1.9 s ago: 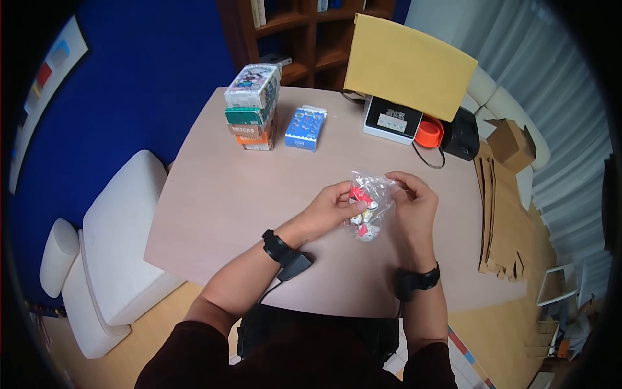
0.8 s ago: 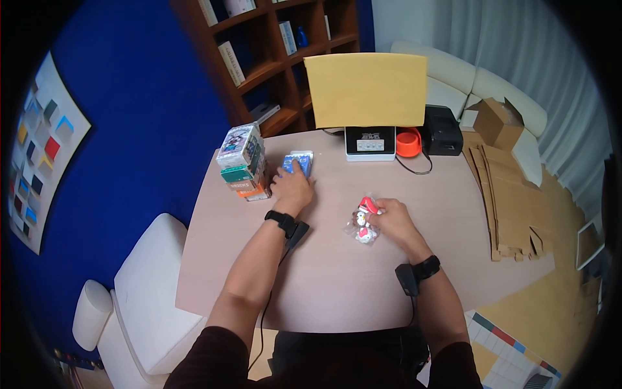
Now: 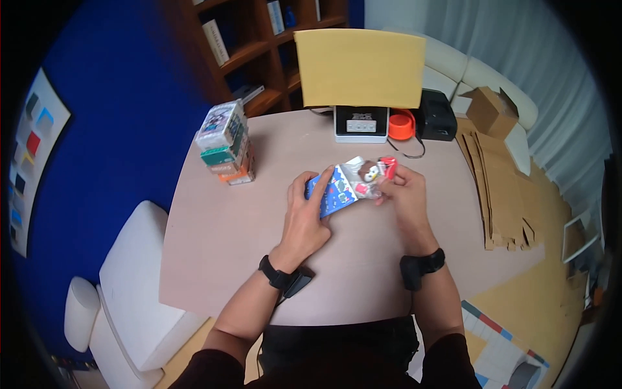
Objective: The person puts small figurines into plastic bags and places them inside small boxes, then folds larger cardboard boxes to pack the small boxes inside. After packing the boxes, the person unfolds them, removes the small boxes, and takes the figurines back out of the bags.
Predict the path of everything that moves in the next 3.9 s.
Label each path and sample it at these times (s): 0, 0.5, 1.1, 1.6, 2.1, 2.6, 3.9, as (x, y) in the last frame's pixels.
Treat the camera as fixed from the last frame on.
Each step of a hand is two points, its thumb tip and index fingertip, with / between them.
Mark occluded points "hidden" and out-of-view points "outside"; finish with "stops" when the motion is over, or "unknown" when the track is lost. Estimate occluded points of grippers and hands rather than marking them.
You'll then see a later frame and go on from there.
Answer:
small blue patterned box: (333, 191) (332, 204) (332, 197) (335, 193) (335, 196) (259, 146) (228, 115)
stack of small white, green, brown and orange boxes: (225, 145) (225, 145) (225, 145) (225, 145) (225, 145) (225, 145) (239, 154)
left hand: (320, 215)/(333, 170) (324, 223)/(339, 182) (327, 218)/(337, 177) (331, 216)/(334, 173) (337, 218)/(340, 178) (287, 172)/(268, 137) (213, 140)/(236, 138)
right hand: (378, 178)/(375, 170) (368, 200)/(366, 199) (364, 184)/(362, 169) (382, 171)/(377, 161) (354, 184)/(356, 161) (350, 199)/(346, 164) (260, 135)/(245, 144)

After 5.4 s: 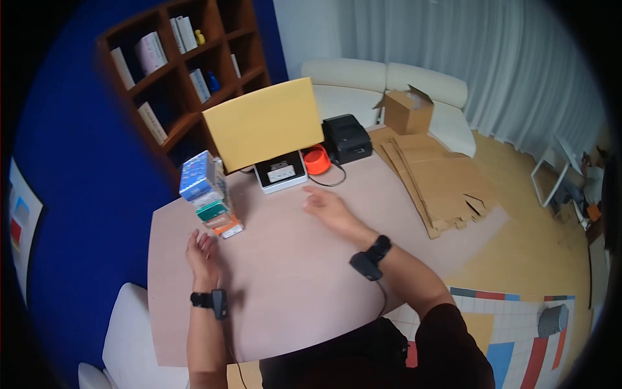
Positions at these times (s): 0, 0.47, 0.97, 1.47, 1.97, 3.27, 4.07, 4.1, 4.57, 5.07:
brown folding cardboard box: (447, 182) (447, 182) (445, 179) (440, 165) (447, 164) (240, 170) (193, 210) (195, 208) (256, 139) (256, 130)
left hand: (192, 234)/(199, 230) (299, 245)/(302, 235) (330, 263)/(333, 254) (344, 263)/(349, 250) (339, 259)/(344, 246) (263, 251)/(262, 234) (230, 244)/(197, 225) (227, 242)/(193, 220) (226, 217)/(175, 200) (222, 230)/(227, 180)
right hand: (302, 206)/(305, 191) (444, 182)/(467, 171) (473, 189)/(486, 187) (484, 190)/(487, 188) (490, 182)/(493, 186) (324, 132)/(318, 114) (258, 194)/(253, 147) (258, 192)/(253, 149) (300, 161)/(302, 125) (319, 144)/(310, 119)

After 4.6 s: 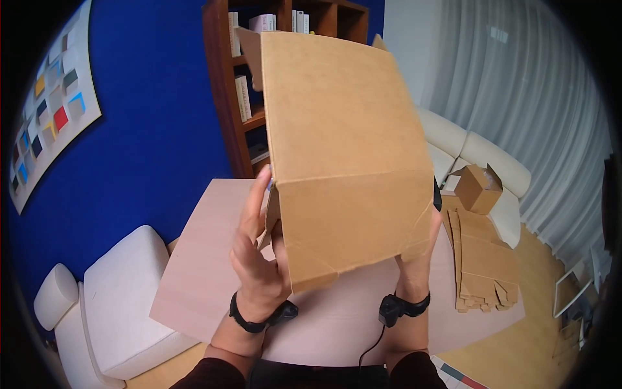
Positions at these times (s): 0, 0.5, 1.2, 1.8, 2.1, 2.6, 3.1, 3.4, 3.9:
brown folding cardboard box: (345, 160) (352, 151) (372, 164) (380, 164) (370, 174) (353, 168) (344, 164) (342, 168) (335, 169)
left hand: (296, 230)/(256, 190) (280, 238)/(313, 193) (348, 261)/(290, 209) (329, 256)/(348, 214) (343, 260)/(348, 219) (354, 256)/(333, 209) (338, 244)/(289, 208) (334, 237)/(270, 194) (341, 237)/(261, 201)
right hand: (387, 205)/(403, 169) (421, 198)/(415, 168) (429, 205)/(441, 160) (422, 203)/(441, 168) (446, 213)/(433, 171) (400, 217)/(420, 171) (392, 222)/(421, 180) (370, 224)/(416, 181) (374, 225)/(411, 186)

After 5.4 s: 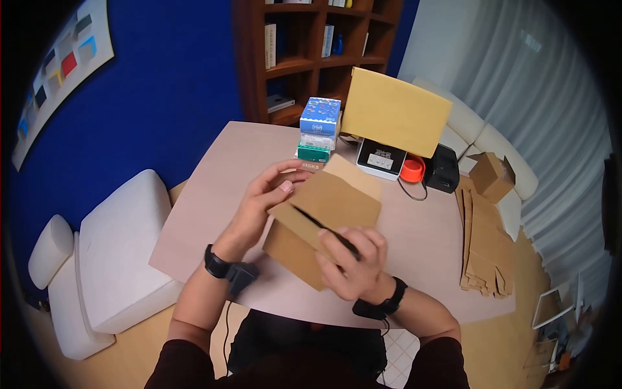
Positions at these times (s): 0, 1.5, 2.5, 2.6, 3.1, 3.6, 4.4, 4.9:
small blue patterned box: (321, 116) (315, 117) (284, 210) (284, 210) hidden hidden hidden hidden
brown folding cardboard box: (324, 224) (274, 210) (276, 210) (276, 211) (285, 206) (277, 204) (271, 190) (238, 136)
left hand: (292, 185)/(302, 163) (229, 190)/(233, 198) (223, 171)/(235, 166) (227, 172)/(237, 167) (283, 232)/(274, 195) (273, 238)/(274, 212) (269, 218)/(277, 185) (221, 144)/(238, 121)
right hand: (328, 257)/(324, 251) (320, 144)/(308, 96) (311, 201)/(311, 172) (302, 217)/(302, 190) (313, 223)/(310, 200) (338, 262)/(329, 250) (355, 383)/(364, 374) (495, 377)/(482, 367)

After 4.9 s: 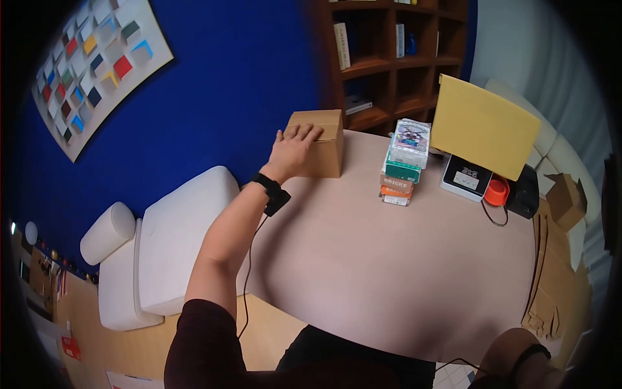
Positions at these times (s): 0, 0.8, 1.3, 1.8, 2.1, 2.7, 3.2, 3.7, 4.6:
brown folding cardboard box: (317, 143) (314, 128) stops
brown folding cardboard box: (551, 275) (551, 275) (551, 275) (560, 288) (556, 284) (560, 288) (560, 298) (589, 266) (478, 135)
left hand: (299, 152)/(317, 128) (324, 150)/(336, 121) (398, 230)/(417, 212) (429, 263)/(454, 245) (442, 272)/(467, 256) (457, 283)/(482, 266) (483, 292)/(505, 280) (493, 281)/(517, 262) (456, 241)/(420, 164)

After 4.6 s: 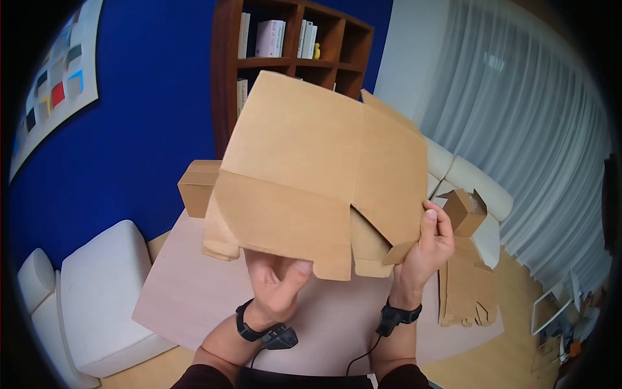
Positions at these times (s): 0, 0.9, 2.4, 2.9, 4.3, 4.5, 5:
brown folding cardboard box: (326, 180) (330, 204) (394, 182) (387, 186) (360, 199) (360, 202) (358, 253)
left hand: (304, 264)/(268, 210) (333, 267)/(324, 233) (321, 267)/(355, 235) (344, 280)/(362, 237) (347, 255)/(291, 208) (346, 258)/(299, 215) (273, 233)/(295, 220)
right hand: (432, 211)/(424, 203) (384, 221)/(401, 183) (427, 226)/(437, 192) (443, 233)/(438, 195) (393, 258)/(425, 239) (391, 259)/(423, 241) (494, 317)/(496, 261)

